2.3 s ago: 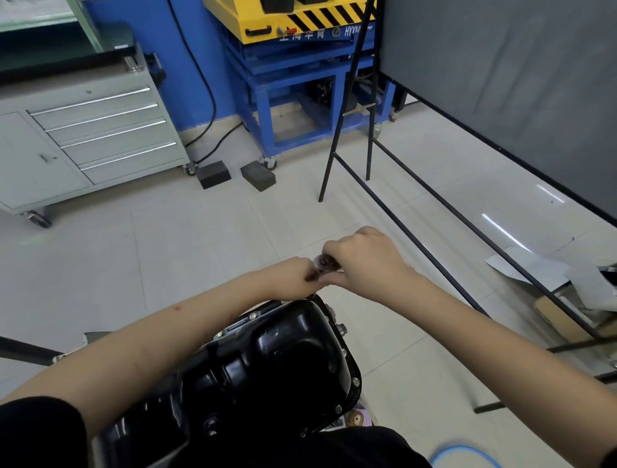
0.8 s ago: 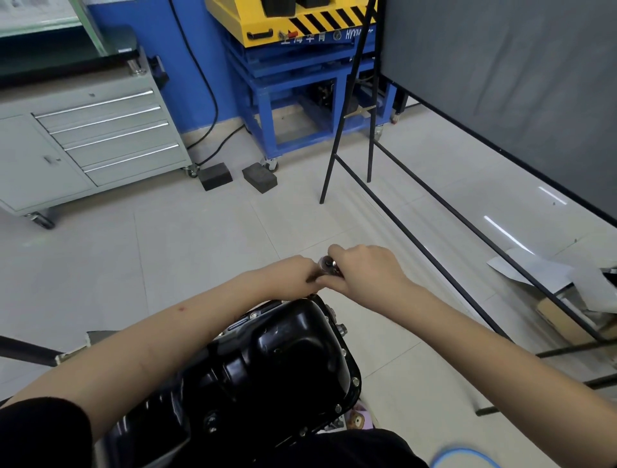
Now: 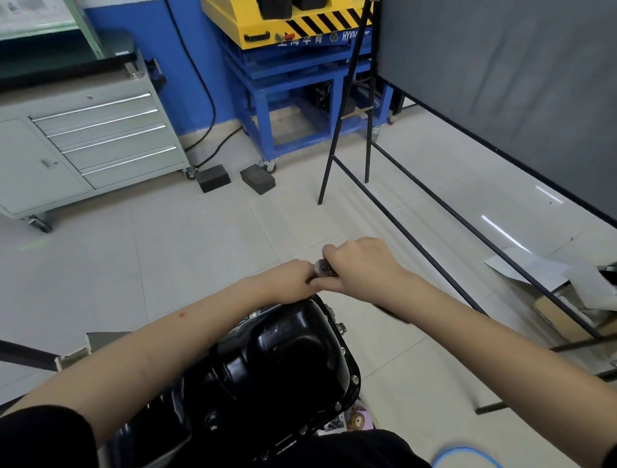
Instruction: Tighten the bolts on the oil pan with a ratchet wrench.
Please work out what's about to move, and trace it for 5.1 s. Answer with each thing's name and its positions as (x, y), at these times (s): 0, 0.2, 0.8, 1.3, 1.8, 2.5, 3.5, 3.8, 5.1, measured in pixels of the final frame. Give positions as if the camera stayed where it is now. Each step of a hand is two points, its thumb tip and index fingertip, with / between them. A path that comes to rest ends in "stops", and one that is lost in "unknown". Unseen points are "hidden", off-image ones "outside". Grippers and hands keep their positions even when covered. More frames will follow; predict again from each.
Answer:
right hand: (305, 272)/(323, 253) (313, 267)/(311, 253) (315, 266)/(312, 253) (310, 266)/(317, 252) (318, 272)/(315, 258) (309, 268)/(325, 256) (314, 272)/(316, 256) (308, 269)/(332, 262) (311, 266)/(332, 255)

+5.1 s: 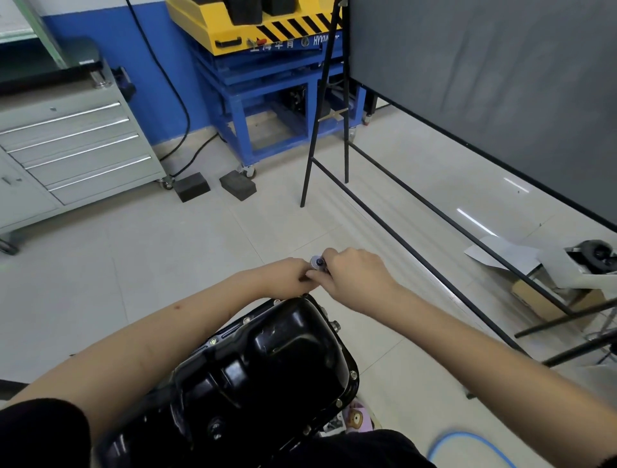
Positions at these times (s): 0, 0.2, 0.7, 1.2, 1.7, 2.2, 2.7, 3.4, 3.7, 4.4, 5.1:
red-handled ratchet wrench with socket extension: (319, 262) (317, 267) (319, 269) (314, 270) (323, 273) (318, 274) (321, 269) (335, 256) (356, 251) (349, 288) (351, 290)
left hand: (313, 278)/(300, 286) (311, 279)/(305, 292) (309, 282)/(297, 287) (314, 284)/(300, 293) (319, 287)/(299, 291) (292, 291)/(301, 298) (317, 285)/(306, 295) (294, 284)/(304, 283) (306, 297)/(301, 289) (303, 298)/(299, 299) (313, 278)/(314, 278)
right hand: (303, 265)/(323, 253) (306, 269)/(314, 255) (302, 270)/(322, 260) (305, 269)/(309, 255) (316, 274)/(314, 262) (301, 278)/(328, 284) (319, 260)/(307, 255) (313, 259)/(345, 269) (335, 255)/(369, 267) (330, 294)/(365, 301) (331, 297)/(366, 302)

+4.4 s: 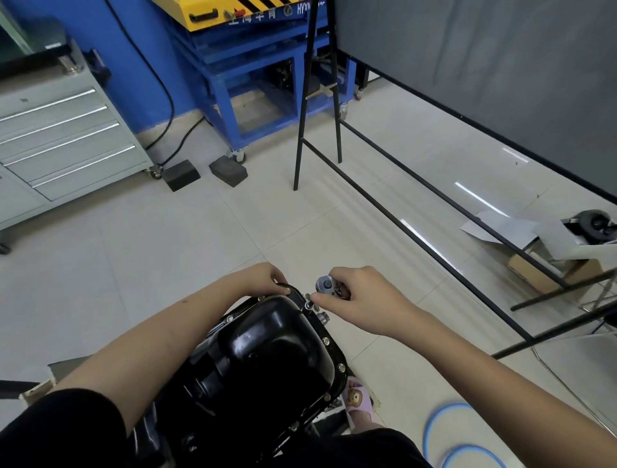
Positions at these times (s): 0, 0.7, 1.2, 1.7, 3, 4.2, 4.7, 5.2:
red-handled ratchet wrench with socket extension: (329, 286) (331, 288) (319, 273) (310, 270) (310, 270) (293, 260) stops
left hand: (288, 292)/(285, 292) (297, 272)/(299, 271) (310, 294)/(313, 287) (312, 285)/(296, 298) (319, 292)/(305, 280) (298, 273)/(297, 290) (302, 274)/(293, 303) (301, 272)/(295, 304)
right hand: (308, 293)/(345, 299) (310, 296)/(347, 299) (310, 286)/(314, 272) (311, 286)/(301, 272) (308, 286)/(332, 271) (296, 281)/(306, 254) (302, 268)/(286, 275) (300, 263)/(282, 269)

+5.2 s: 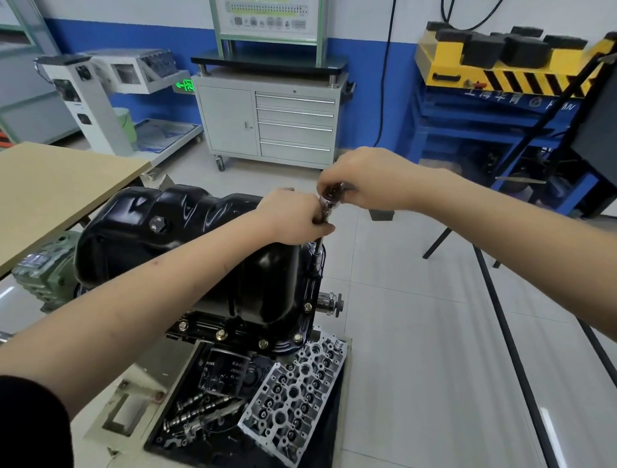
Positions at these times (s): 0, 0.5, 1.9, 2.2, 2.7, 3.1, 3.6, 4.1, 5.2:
red-handled ratchet wrench with socket extension: (333, 194) (330, 198) (338, 196) (338, 204) (338, 204) (338, 199) (337, 201) (342, 201) (342, 173)
left hand: (335, 217)/(305, 226) (338, 219)/(308, 228) (337, 217)/(311, 226) (340, 220)/(307, 226) (339, 217)/(308, 226) (340, 219)/(308, 224) (338, 223)/(306, 228) (342, 226)/(312, 233) (360, 170)/(351, 188)
right hand: (335, 194)/(318, 188) (330, 199)/(316, 193) (341, 203)/(331, 195) (336, 220)/(340, 202) (327, 220)/(351, 201) (331, 216)/(342, 194) (340, 211)/(334, 196) (347, 200)/(334, 191) (318, 236)/(319, 245)

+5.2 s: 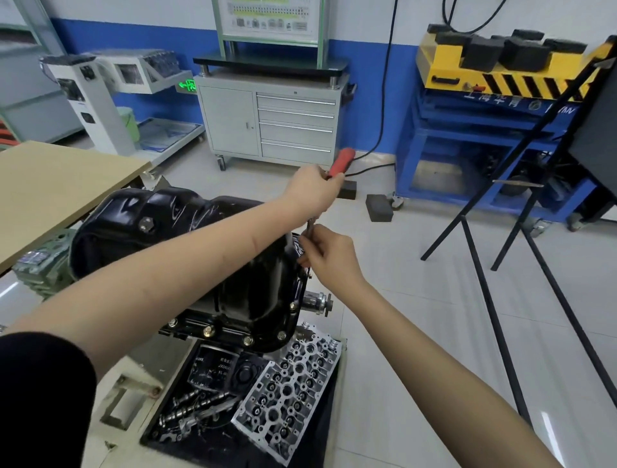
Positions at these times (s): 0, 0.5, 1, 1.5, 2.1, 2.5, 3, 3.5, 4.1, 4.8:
red-handled ratchet wrench with socket extension: (326, 178) (345, 211) (302, 202) (317, 196) (314, 208) (319, 208) (311, 218) (307, 216) (315, 211) (307, 219)
left hand: (342, 175)/(334, 192) (371, 214)/(353, 224) (315, 184)/(316, 204) (316, 213)/(305, 215) (316, 223)/(294, 227) (325, 246)/(313, 227) (298, 249)/(311, 251) (308, 233)/(306, 243) (321, 235)/(310, 218) (306, 233)/(313, 241)
right hand: (302, 238)/(303, 248) (294, 248)/(301, 246) (297, 206)/(303, 183) (304, 196)/(327, 189) (303, 218)/(315, 206) (308, 224)/(320, 200) (305, 233)/(296, 217) (298, 227)/(303, 211) (300, 224)/(332, 211) (306, 226)/(315, 218)

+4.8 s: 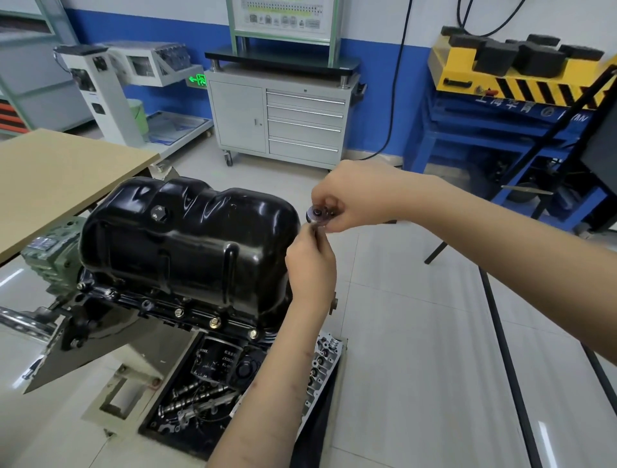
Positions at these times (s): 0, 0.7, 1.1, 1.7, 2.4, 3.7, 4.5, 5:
red-handled ratchet wrench with socket extension: (319, 214) (317, 211) (320, 205) (329, 206) (331, 205) (322, 216) (325, 214) (327, 215)
left hand: (317, 227)/(323, 236) (318, 224)/(314, 223) (329, 225)/(324, 179) (326, 222)/(316, 215) (327, 210)/(318, 219) (325, 218)/(307, 231) (325, 218)/(307, 235) (326, 220)/(304, 235)
right hand: (318, 220)/(327, 213) (314, 219)/(312, 205) (321, 216)/(318, 198) (326, 218)/(325, 196) (316, 215)/(354, 205) (324, 210)/(316, 199) (325, 211)/(316, 204) (328, 210)/(315, 205)

